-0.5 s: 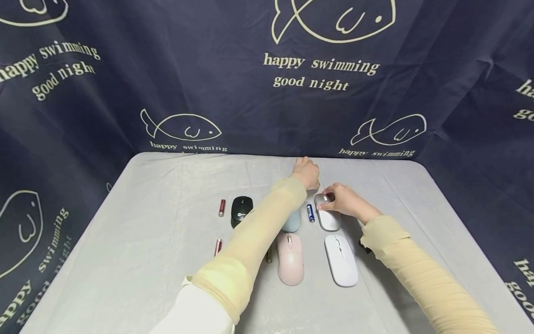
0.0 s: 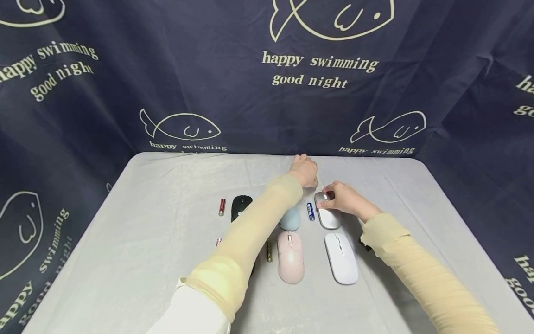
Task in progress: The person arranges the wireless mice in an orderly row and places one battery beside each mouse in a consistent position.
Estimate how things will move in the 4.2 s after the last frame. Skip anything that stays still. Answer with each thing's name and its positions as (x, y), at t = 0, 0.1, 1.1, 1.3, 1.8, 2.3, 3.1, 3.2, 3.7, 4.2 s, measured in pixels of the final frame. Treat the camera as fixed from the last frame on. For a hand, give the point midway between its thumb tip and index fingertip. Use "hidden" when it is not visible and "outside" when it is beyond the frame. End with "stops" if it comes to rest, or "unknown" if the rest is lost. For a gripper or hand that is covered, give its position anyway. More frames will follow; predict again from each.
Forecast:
gold and black battery: hidden hidden (318, 187) (318, 194) (321, 209) (322, 231) (319, 259) (320, 260) stops
left hand: (319, 178) (319, 178) (322, 186) (323, 192) (325, 208) (327, 229) (324, 257) (323, 259) stops

